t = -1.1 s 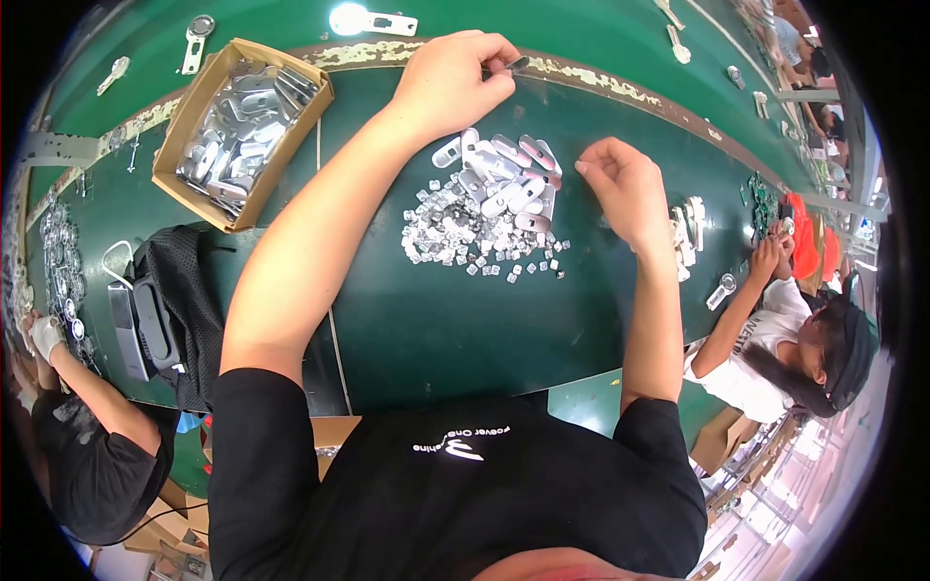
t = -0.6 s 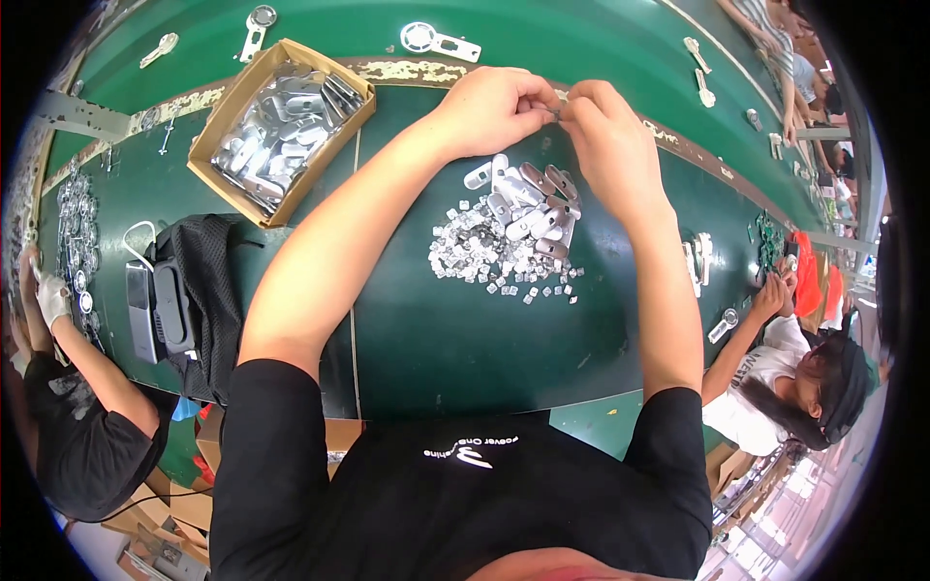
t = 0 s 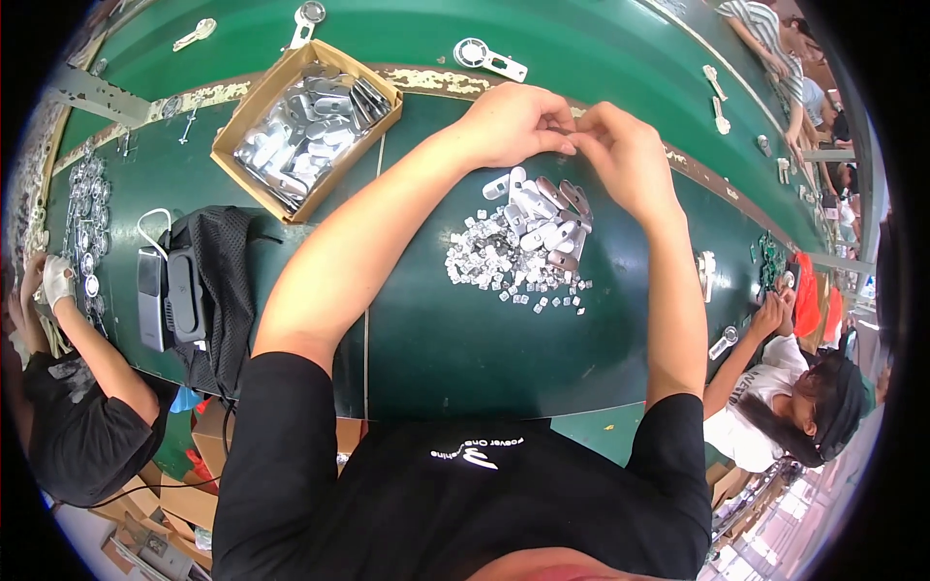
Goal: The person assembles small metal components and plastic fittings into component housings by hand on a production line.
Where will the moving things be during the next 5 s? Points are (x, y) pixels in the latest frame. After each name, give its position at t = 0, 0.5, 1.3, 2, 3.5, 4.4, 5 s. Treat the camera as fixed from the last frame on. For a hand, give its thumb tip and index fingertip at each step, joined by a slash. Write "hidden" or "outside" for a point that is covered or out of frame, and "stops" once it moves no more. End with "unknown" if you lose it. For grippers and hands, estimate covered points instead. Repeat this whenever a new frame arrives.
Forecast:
white round-headed plastic housing: hidden (626, 207) (593, 120) (578, 99) (544, 6) (645, 59) (645, 59)
white round-headed plastic housing: (490, 60) (490, 60) (490, 60) (490, 60) (490, 60) (657, 280) (609, 287)
left hand: (566, 149)/(558, 128) (559, 102)/(557, 96) (571, 124)/(581, 119) (577, 128)/(585, 120) (557, 12)/outside (550, 221)/(536, 188) (490, 184)/(484, 178)
right hand: (579, 132)/(591, 130) (641, 158)/(633, 148) (595, 61)/(590, 51) (578, 49)/(577, 42) (615, 194)/(617, 194) (636, 272)/(641, 271) (590, 275)/(594, 268)

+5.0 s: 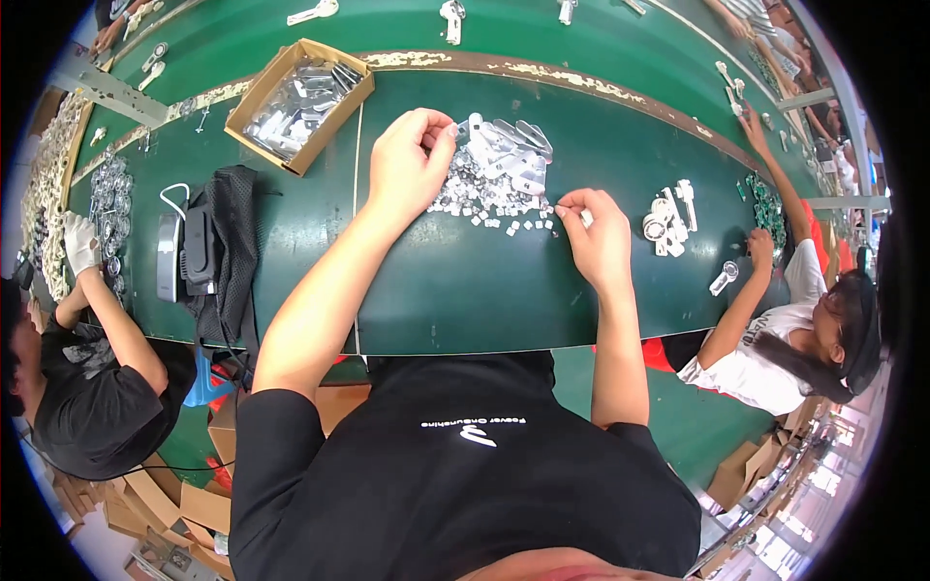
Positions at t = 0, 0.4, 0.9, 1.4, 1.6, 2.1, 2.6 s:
white round-headed plastic housing: (586, 218) (587, 243) (589, 225) (585, 172) (579, 137) (587, 137) (613, 146)
silver oval cover plate: hidden hidden hidden (517, 103) (512, 68) (519, 71) (517, 80)
left hand: (454, 132)/(449, 128) (517, 176)/(522, 159) (494, 180)/(514, 151) (502, 97)/(501, 93) (503, 73)/(505, 66) (507, 81)/(514, 68) (510, 82)/(510, 75)
right hand: (565, 210)/(569, 204) (574, 210)/(579, 210) (570, 154)/(573, 149) (546, 98)/(546, 96) (532, 71)/(533, 74) (524, 75)/(529, 72) (589, 54)/(565, 54)

